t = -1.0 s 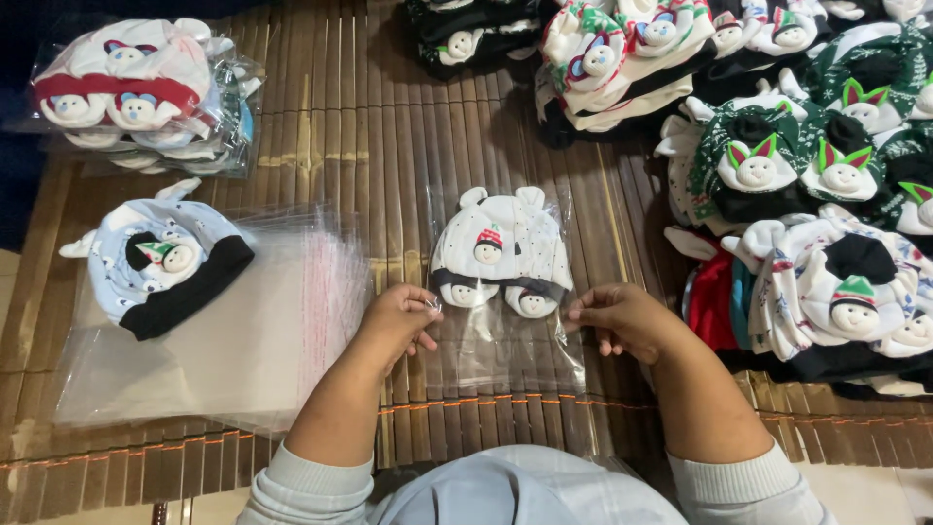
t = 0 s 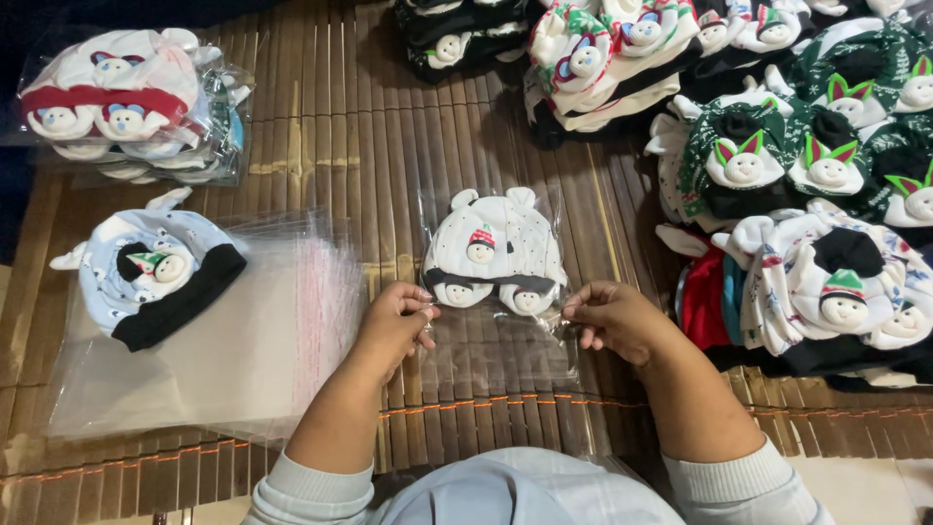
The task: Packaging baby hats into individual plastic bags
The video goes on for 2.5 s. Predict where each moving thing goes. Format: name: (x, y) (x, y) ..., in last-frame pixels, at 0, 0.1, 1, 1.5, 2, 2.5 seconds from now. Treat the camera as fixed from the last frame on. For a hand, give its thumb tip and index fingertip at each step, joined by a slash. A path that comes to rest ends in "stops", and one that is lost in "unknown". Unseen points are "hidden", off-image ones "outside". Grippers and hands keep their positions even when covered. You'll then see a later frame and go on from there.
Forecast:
clear plastic bag with white baby hat set: (494, 270) (494, 267) (506, 209) (502, 236) (504, 241) (509, 253)
left hand: (427, 312)/(424, 298) (427, 309)/(424, 296) (429, 281)/(430, 258) (435, 301)/(434, 267) (428, 289)/(422, 268) (449, 278)/(444, 248)
right hand: (570, 312)/(571, 306) (573, 309)/(574, 304) (588, 279)/(593, 273) (577, 295)/(578, 289) (580, 295)/(582, 294) (575, 278)/(595, 272)

